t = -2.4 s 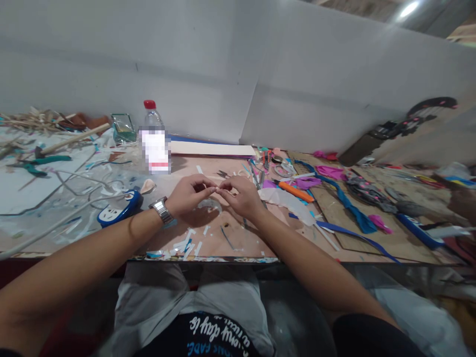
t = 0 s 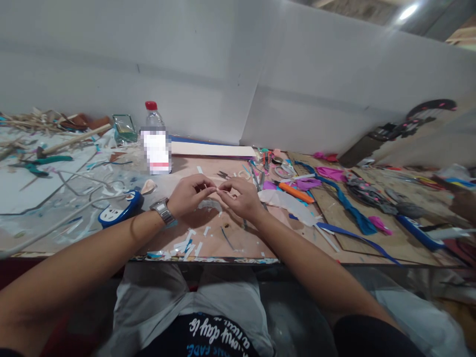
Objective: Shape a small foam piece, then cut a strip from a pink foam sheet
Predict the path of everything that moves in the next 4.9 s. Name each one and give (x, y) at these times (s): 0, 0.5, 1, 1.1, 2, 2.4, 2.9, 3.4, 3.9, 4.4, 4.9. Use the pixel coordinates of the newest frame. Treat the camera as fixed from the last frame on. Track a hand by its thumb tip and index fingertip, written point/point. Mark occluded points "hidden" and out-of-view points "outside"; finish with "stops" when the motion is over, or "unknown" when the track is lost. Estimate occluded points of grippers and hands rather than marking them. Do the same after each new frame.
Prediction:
left hand: (216, 189)/(214, 190) (218, 191)/(219, 190) (219, 191)/(220, 193) (219, 192)/(220, 193) (215, 184)/(216, 190) (218, 190)/(220, 194) (217, 195)/(217, 202) (220, 192)/(214, 189) (219, 190)/(213, 186) (216, 185)/(215, 184) (219, 186)/(218, 185)

